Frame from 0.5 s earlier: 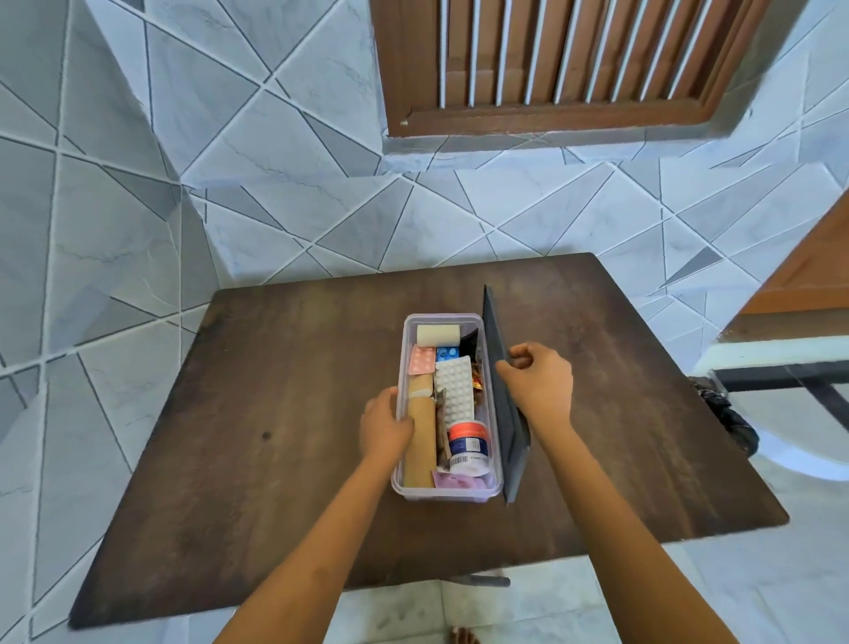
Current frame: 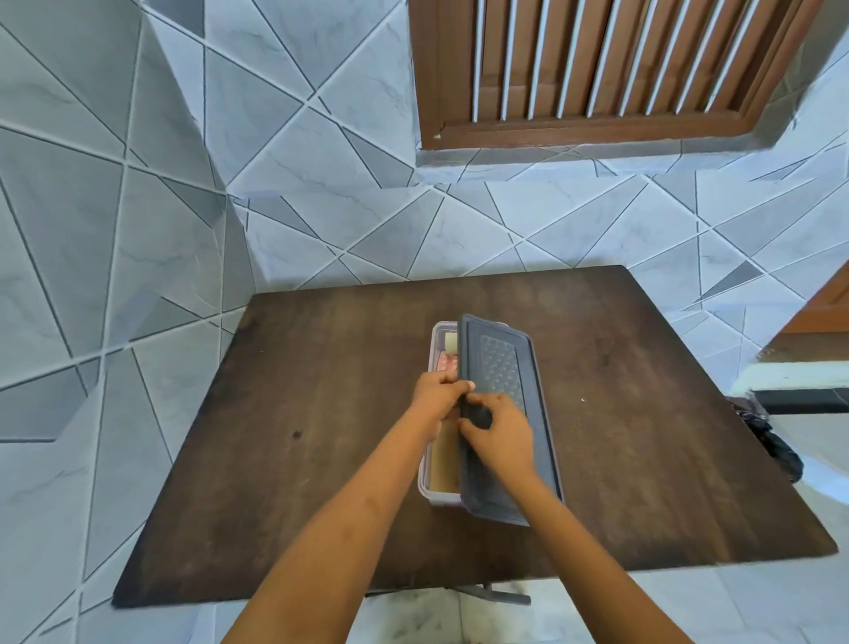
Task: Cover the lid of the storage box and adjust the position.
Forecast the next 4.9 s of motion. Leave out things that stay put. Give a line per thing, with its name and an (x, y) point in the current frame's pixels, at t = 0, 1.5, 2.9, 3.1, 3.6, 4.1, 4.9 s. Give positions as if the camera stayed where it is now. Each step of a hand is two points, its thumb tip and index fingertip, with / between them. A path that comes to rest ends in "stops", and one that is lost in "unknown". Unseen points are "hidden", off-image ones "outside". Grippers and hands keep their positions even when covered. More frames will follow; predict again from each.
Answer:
dark gray rectangular lid: (507, 414) (471, 411) (476, 414) (478, 410) (479, 409) (478, 400) (475, 389)
left hand: (471, 386)/(468, 388) (436, 338)/(428, 327) (441, 357)/(441, 362) (441, 354)/(441, 361) (439, 386)/(440, 387) (443, 418)/(441, 415) (452, 469)/(438, 435)
right hand: (458, 414)/(468, 391) (506, 353)/(507, 359) (503, 354)/(506, 356) (504, 349)/(503, 355) (513, 391)/(513, 394) (519, 433)/(515, 432) (509, 472)/(518, 445)

